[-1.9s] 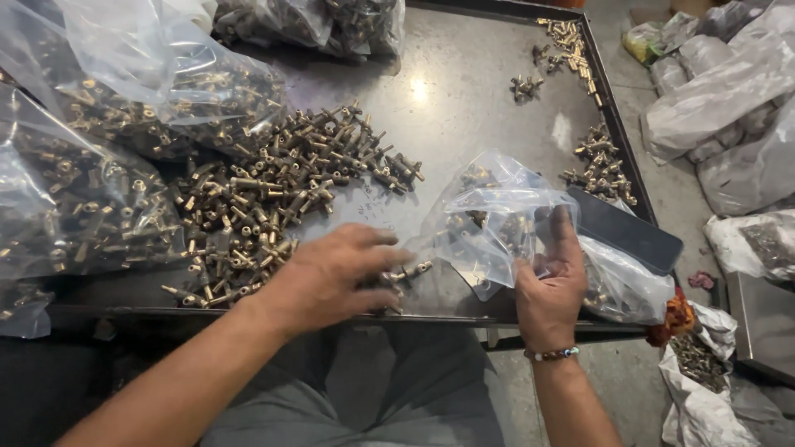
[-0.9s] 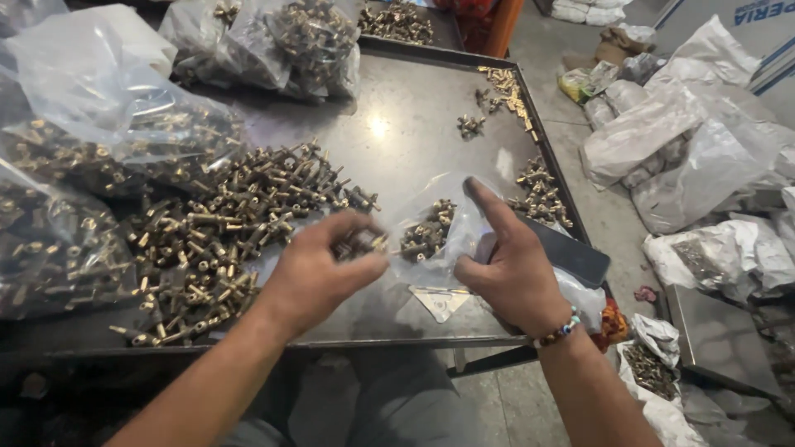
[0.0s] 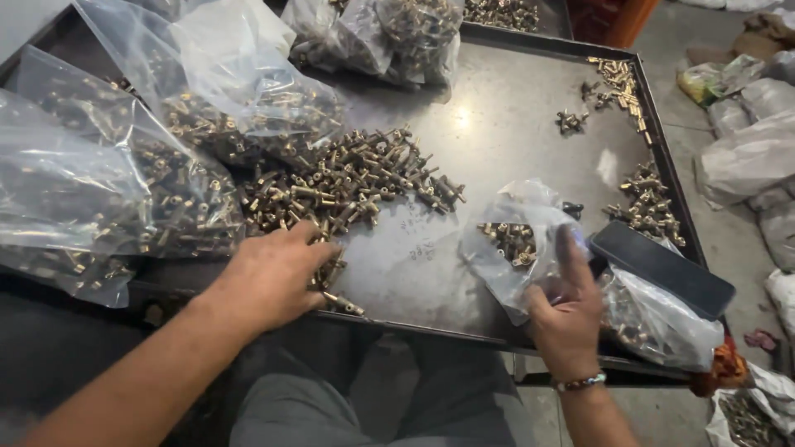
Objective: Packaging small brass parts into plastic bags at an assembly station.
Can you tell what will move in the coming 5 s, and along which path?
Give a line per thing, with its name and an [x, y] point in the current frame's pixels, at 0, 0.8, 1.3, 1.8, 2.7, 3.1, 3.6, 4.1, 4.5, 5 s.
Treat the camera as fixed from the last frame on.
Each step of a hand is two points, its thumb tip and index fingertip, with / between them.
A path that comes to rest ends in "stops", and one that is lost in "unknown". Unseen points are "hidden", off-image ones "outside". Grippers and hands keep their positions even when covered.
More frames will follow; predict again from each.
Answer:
clear plastic bag of brass parts: [515, 246] [514, 244] [512, 244] [510, 243] [511, 242] [508, 236] [520, 226] [508, 243] stops
handful of brass parts: [325, 271] [410, 287] [419, 282] [419, 278] [443, 279] [423, 244] hidden hidden hidden hidden
handful of brass parts: hidden hidden hidden hidden hidden hidden hidden [362, 211] [388, 261] [397, 278]
left hand: [315, 299]/[336, 245] [378, 297]/[391, 255] [405, 275]/[417, 247] [404, 292]/[416, 237] [460, 307]/[454, 278] [447, 257]/[437, 246] [557, 159]/[560, 175] [358, 223]/[365, 201] [372, 264]/[396, 211] [377, 268]/[397, 242]
right hand: [531, 288]/[568, 229] [529, 286]/[566, 229] [529, 284]/[565, 229] [529, 283]/[561, 229] [547, 272]/[580, 216] [543, 263]/[570, 195] [560, 245]/[582, 174] [519, 290]/[557, 235] stops

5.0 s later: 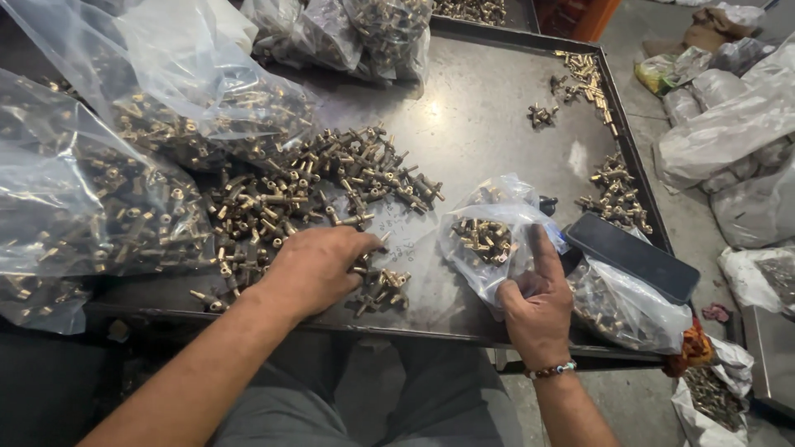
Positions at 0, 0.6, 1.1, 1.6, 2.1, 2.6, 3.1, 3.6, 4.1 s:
clear plastic bag of brass parts: [488, 242] [490, 240] [489, 240] [489, 240] [489, 242] [495, 244] [511, 237] [501, 242] [494, 243]
handful of brass parts: [379, 283] [387, 281] [388, 277] [389, 265] [409, 288] [498, 207] hidden hidden hidden
handful of brass parts: hidden hidden hidden hidden hidden hidden hidden [423, 203] [409, 269]
left hand: [357, 274]/[377, 245] [368, 282]/[365, 258] [380, 279]/[397, 231] [388, 261]/[393, 234] [410, 311]/[413, 277] [521, 233]/[519, 205] [388, 147]/[392, 119] [416, 219]/[440, 192] [358, 256]/[373, 237]
right hand: [505, 283]/[541, 227] [507, 282]/[540, 225] [507, 283]/[540, 226] [506, 280]/[538, 224] [510, 283]/[544, 223] [519, 260]/[529, 172] [541, 278]/[582, 212] [517, 291]/[553, 235] [516, 290]/[549, 231]

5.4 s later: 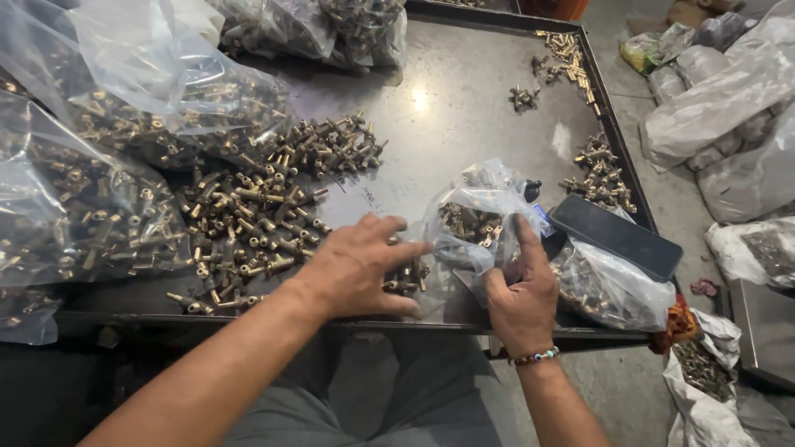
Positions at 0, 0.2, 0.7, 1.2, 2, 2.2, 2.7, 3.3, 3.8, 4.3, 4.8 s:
handful of brass parts: [404, 273] [416, 279] [462, 176] hidden hidden hidden hidden hidden hidden hidden hidden
handful of brass parts: hidden hidden hidden hidden [382, 262] [382, 262] [382, 262] [388, 267] [391, 260] [410, 261] [403, 240]
left hand: [416, 311]/[429, 247] [415, 300]/[423, 272] [477, 195]/[476, 181] [350, 155]/[357, 135] [310, 271]/[321, 236] [316, 255]/[321, 223] [354, 224]/[353, 210] [395, 316]/[403, 278] [387, 286]/[391, 209] [416, 300]/[420, 241] [409, 263]/[406, 241]
right hand: [492, 270]/[521, 216] [493, 269]/[522, 214] [499, 238]/[516, 154] [510, 255]/[537, 187] [491, 277]/[519, 215] [489, 277]/[516, 214] [490, 278]/[514, 217] [491, 275]/[517, 214] [492, 274]/[518, 213] [494, 273]/[523, 210] [509, 239]/[519, 177]

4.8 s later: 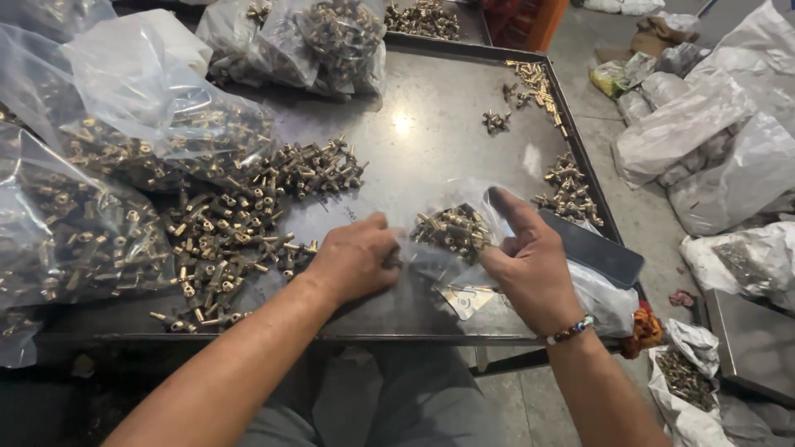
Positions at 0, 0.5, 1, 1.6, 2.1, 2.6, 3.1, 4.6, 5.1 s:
clear plastic bag of brass parts: [452, 236] [452, 235] [464, 231] [459, 119] [418, 128] stops
clear plastic bag: hidden hidden hidden hidden hidden hidden hidden outside [331, 167]
handful of brass parts: [390, 256] [425, 168] hidden hidden hidden hidden hidden hidden hidden
left hand: [396, 277]/[392, 256] [454, 181]/[442, 173] [445, 260]/[444, 238] [421, 74]/[418, 67] [202, 103]/[190, 91] [121, 43]/[113, 29] [241, 50]/[242, 44] [166, 11]/outside [380, 119]/[378, 103]
right hand: [487, 251]/[495, 193] [479, 253]/[487, 180] [498, 233]/[504, 181] [505, 79]/[512, 44] [336, 290]/[328, 250] [335, 305]/[324, 273] [334, 299]/[326, 277] [325, 293]/[325, 277] [287, 327]/[314, 249]

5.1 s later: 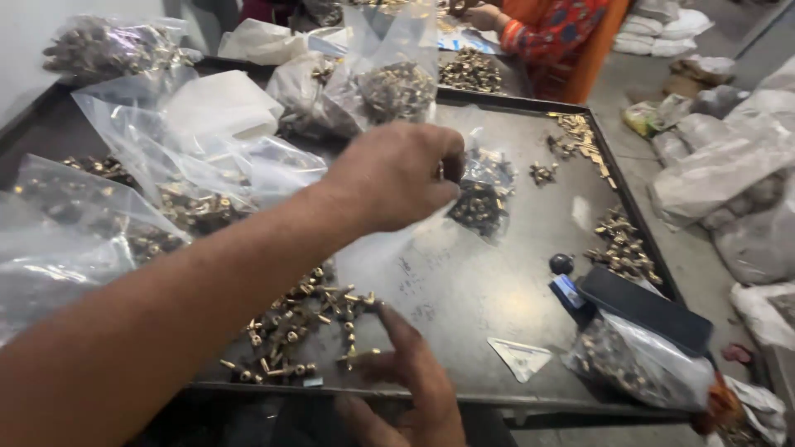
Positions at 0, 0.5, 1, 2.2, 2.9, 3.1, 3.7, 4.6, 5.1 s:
clear plastic bag: [397, 236] [510, 302] [503, 363] [494, 290] [529, 308] [534, 305] [533, 307] [536, 307] [483, 303]
handful of brass parts: hidden hidden hidden hidden [422, 347] [422, 347] [427, 343] [433, 347] [378, 335]
left hand: [450, 189]/[447, 173] [504, 260]/[519, 235] [511, 336]/[463, 261] [391, 295]/[389, 281] [352, 365]/[372, 321] [342, 336]/[336, 314] [421, 388]/[403, 332] [443, 377]/[445, 343] [399, 305]/[397, 301]
right hand: [349, 405]/[372, 314] [483, 365]/[535, 320] [479, 349]/[503, 371] [494, 342]/[478, 297] [497, 337]/[523, 288] [501, 334]/[526, 287] [501, 331]/[526, 285] [503, 340]/[516, 287] [465, 346]/[459, 287]

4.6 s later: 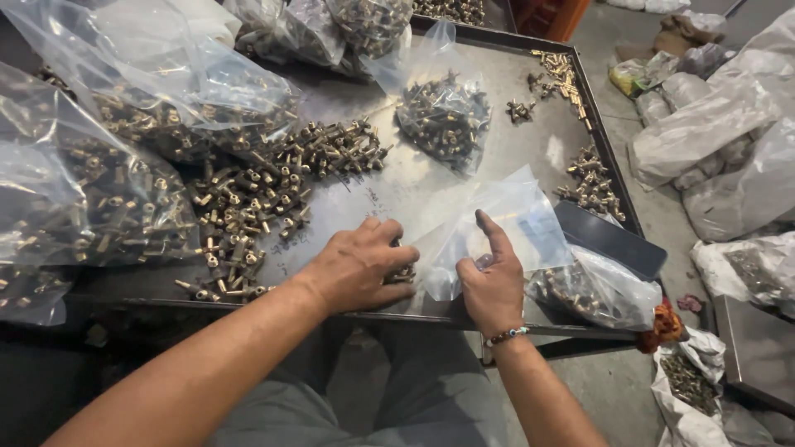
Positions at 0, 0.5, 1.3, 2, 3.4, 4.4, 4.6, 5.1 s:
clear plastic bag: [497, 232] [446, 224] [432, 228] [465, 227] stops
handful of brass parts: [397, 266] [342, 245] [412, 220] hidden hidden hidden hidden hidden
handful of brass parts: hidden hidden hidden [305, 240] [346, 242] [356, 261] [365, 268] [350, 249]
left hand: [406, 291]/[408, 261] [362, 215]/[361, 213] [389, 237]/[388, 226] [293, 276]/[297, 222] [344, 221]/[338, 196] [353, 241]/[342, 233] [367, 278]/[359, 261] [369, 229]/[369, 228]
right hand: [465, 263]/[480, 214] [428, 265]/[424, 208] [435, 251]/[450, 199] [460, 262]/[490, 213] [460, 252]/[493, 214] stops

